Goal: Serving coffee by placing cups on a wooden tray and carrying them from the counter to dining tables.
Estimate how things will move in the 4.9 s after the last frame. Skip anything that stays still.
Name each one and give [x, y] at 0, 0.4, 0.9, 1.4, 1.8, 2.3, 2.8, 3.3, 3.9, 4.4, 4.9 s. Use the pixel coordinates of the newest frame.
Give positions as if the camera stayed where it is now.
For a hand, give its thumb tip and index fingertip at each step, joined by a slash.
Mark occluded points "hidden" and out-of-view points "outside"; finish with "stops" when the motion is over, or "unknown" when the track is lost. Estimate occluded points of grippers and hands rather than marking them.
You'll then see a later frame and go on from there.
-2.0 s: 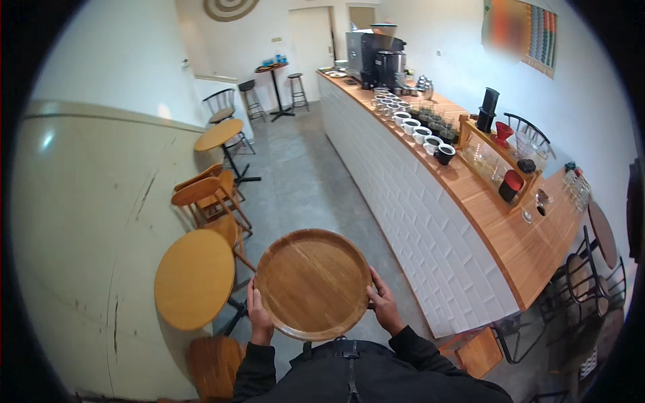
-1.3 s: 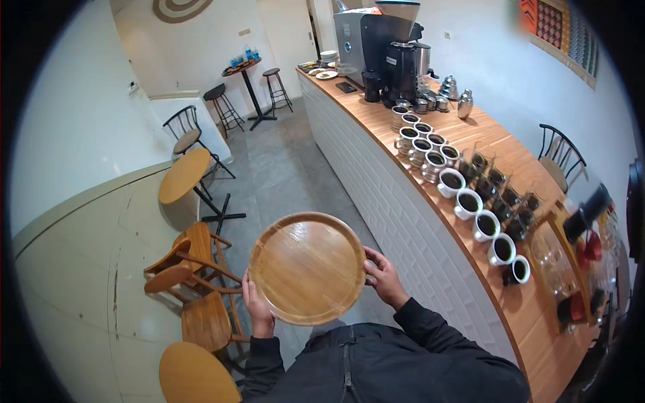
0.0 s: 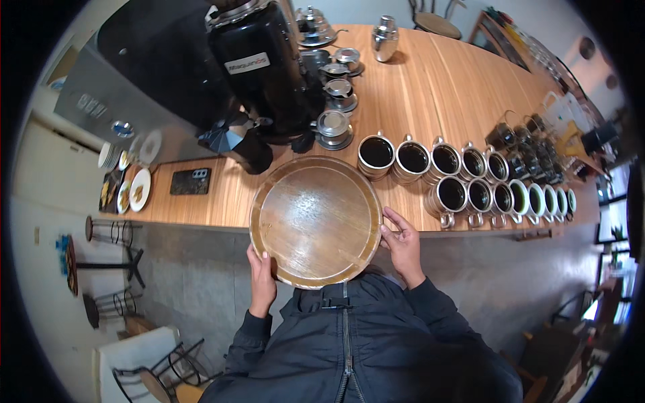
round wooden tray: [315, 222] [316, 218] [314, 216] [314, 216] [314, 216] [314, 216] [314, 216] [314, 216] [314, 216] [321, 232] [400, 289]
striped coffee mug: [375, 156] [375, 156] [375, 156] [376, 156] [369, 154] [297, 196] [280, 200] [286, 201] [291, 201] [301, 219] [384, 272]
striped coffee mug: [410, 161] [410, 161] [410, 161] [416, 165] [412, 165] [401, 168] [389, 175] [345, 195] [341, 204] [345, 225] [422, 285]
left hand: [263, 251]/[258, 238] [256, 245]/[256, 235] [345, 188]/[338, 151] [388, 176]/[378, 146] [380, 176]/[372, 149] [307, 214]/[299, 185] [291, 217]/[281, 189] [294, 219]/[280, 189] [255, 198]/[248, 185] [268, 198]/[264, 204] [360, 246]/[349, 249]
right hand: [382, 227]/[385, 209] [385, 226]/[389, 215] [401, 191]/[425, 183] [397, 178]/[427, 177] [396, 176]/[425, 174] [382, 172]/[406, 173] [367, 180]/[397, 178] [323, 203]/[350, 194] [376, 218]/[402, 204] [385, 242]/[395, 234] [451, 309]/[460, 301]

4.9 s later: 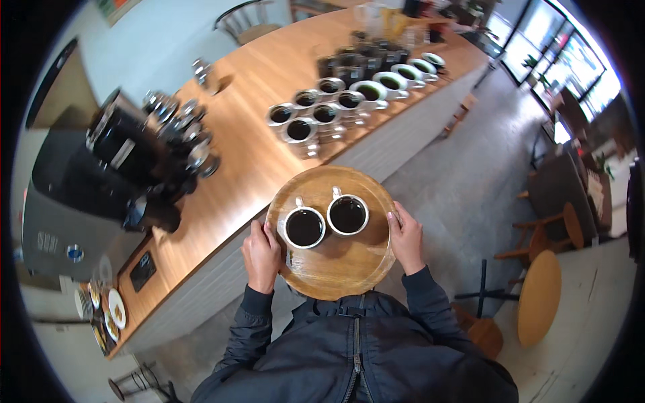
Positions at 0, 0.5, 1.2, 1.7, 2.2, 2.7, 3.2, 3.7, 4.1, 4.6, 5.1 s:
round wooden tray: [332, 233] [438, 204] [505, 137] [529, 119] [545, 108] [553, 107] [560, 107] [567, 119] [566, 130] [564, 142] [563, 141]
striped coffee mug: [304, 229] [422, 186] [500, 121] [523, 106] [541, 98] [551, 99] [558, 102] [566, 114] [565, 125] [563, 139] [562, 139]
striped coffee mug: [347, 216] [447, 194] [513, 138] [533, 119] [548, 109] [557, 109] [563, 110] [569, 121] [567, 132] [564, 144] [562, 143]
left hand: [268, 223]/[265, 233] [399, 170]/[390, 176] [488, 105]/[482, 108] [514, 95]/[509, 97] [534, 89]/[531, 90] [547, 91]/[544, 92] [555, 95]/[553, 95] [564, 109]/[562, 109] [565, 124]/[564, 123] [564, 138]/[562, 137] [564, 139]/[563, 138]
right hand: [391, 214]/[396, 204] [479, 210]/[481, 205] [530, 157]/[530, 157] [547, 133]/[547, 134] [558, 122]/[558, 124] [564, 119]/[564, 121] [568, 118]/[568, 120] [573, 128]/[573, 131] [570, 138]/[569, 141] [565, 148]/[565, 150] [563, 146]/[562, 149]

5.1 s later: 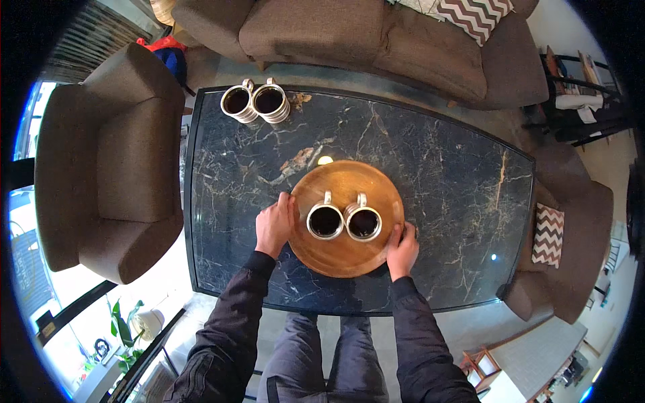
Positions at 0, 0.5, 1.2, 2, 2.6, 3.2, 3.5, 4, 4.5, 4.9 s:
round wooden tray: [345, 219] [348, 224] [348, 224] [348, 224] [348, 224] [348, 224] [348, 224] [346, 267] [385, 352] [482, 374]
striped coffee mug: [324, 222] [328, 227] [345, 183] [367, 132] [376, 116] [377, 113] [375, 115] [381, 114] stops
striped coffee mug: [363, 223] [365, 229] [386, 192] [405, 142] [408, 124] [409, 122] [407, 124] [412, 124] stops
left hand: [292, 198]/[286, 203] [323, 245]/[317, 208] [347, 194]/[338, 162] [374, 149]/[364, 118] [383, 135]/[370, 104] [381, 132]/[368, 103] [379, 136]/[365, 106] [299, 250]/[293, 251] [361, 321]/[352, 318] [510, 351]/[502, 347]
right hand: [398, 224]/[404, 221] [366, 245]/[384, 217] [372, 199]/[395, 182] [391, 151]/[411, 133] [392, 135]/[414, 116] [392, 133]/[416, 115] [389, 138]/[416, 116] [397, 264]/[403, 255] [417, 365]/[422, 357] [475, 389]/[478, 383]

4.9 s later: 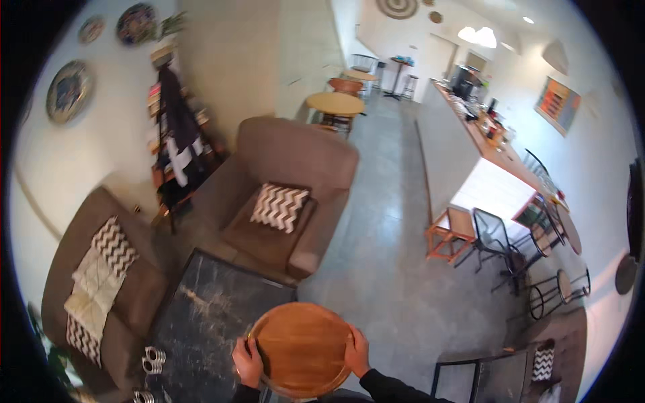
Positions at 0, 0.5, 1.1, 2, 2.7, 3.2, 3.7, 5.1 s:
round wooden tray: [301, 350] [376, 238] [412, 157] [409, 108] [413, 93] [433, 95] [442, 101] [444, 101]
left hand: [252, 341]/[251, 347] [338, 214]/[335, 218] [390, 136]/[388, 139] [395, 96]/[395, 97] [401, 86]/[401, 86] [427, 89]/[427, 90] [437, 95]/[439, 97] [458, 108]/[462, 109]
right hand: [349, 337]/[348, 330] [416, 242]/[417, 233] [440, 167]/[440, 163] [427, 113]/[427, 114] [428, 98]/[427, 100] [436, 99]/[438, 102] [443, 104]/[445, 108] [445, 103]/[445, 104]

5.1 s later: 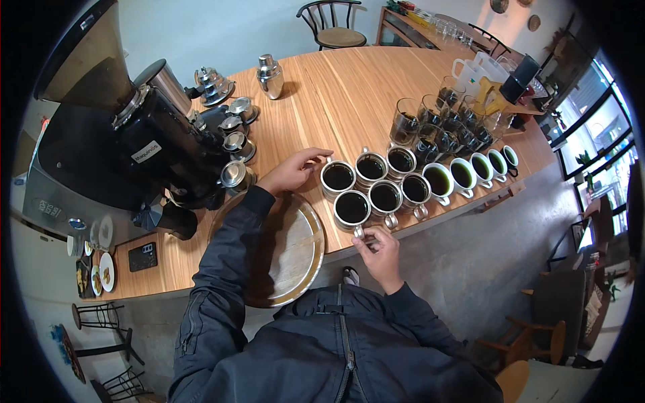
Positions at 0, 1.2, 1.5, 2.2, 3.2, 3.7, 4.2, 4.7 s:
striped coffee mug: [338, 179] [320, 186] [294, 188] [225, 251] [216, 244] [227, 236] [233, 239] [240, 235]
striped coffee mug: [352, 211] [348, 210] [344, 210] [279, 224] [273, 228] [270, 220] [269, 217] [274, 217]
left hand: [312, 172]/[333, 153] [305, 199]/[310, 206] [281, 202]/[291, 207] [226, 266]/[235, 271] [214, 230]/[217, 221] [225, 213]/[231, 207] [221, 211]/[228, 210] [217, 239]/[211, 244]
right hand: [355, 239]/[362, 236] [357, 236]/[352, 245] [355, 233]/[349, 243] [303, 243]/[304, 253] [302, 213]/[296, 215] [276, 193]/[269, 186] [262, 197]/[253, 191] [319, 208]/[326, 196]

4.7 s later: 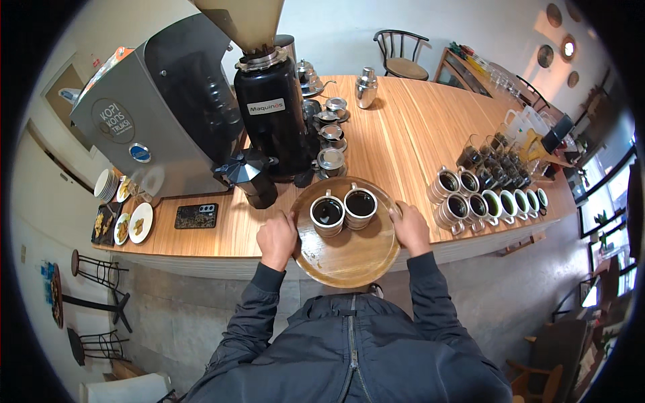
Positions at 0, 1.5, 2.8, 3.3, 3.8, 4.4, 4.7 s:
round wooden tray: [346, 232] [494, 313] [582, 279] [592, 276] [597, 280] [599, 292] [596, 300]
striped coffee mug: [328, 215] [489, 297] [584, 270] [594, 269] [600, 274] [600, 289] [598, 299]
striped coffee mug: [360, 207] [506, 304] [586, 281] [595, 280] [599, 284] [599, 297] [596, 305]
left hand: [291, 217]/[281, 221] [478, 282]/[469, 283] [583, 257]/[580, 255] [595, 259]/[592, 257] [601, 266]/[599, 265] [602, 285]/[601, 283] [599, 296]/[599, 294]
right hand: [396, 209]/[400, 201] [516, 326]/[518, 321] [586, 299]/[585, 301] [594, 293]/[593, 295] [598, 295]/[596, 297] [597, 303]/[595, 305] [594, 309]/[592, 311]

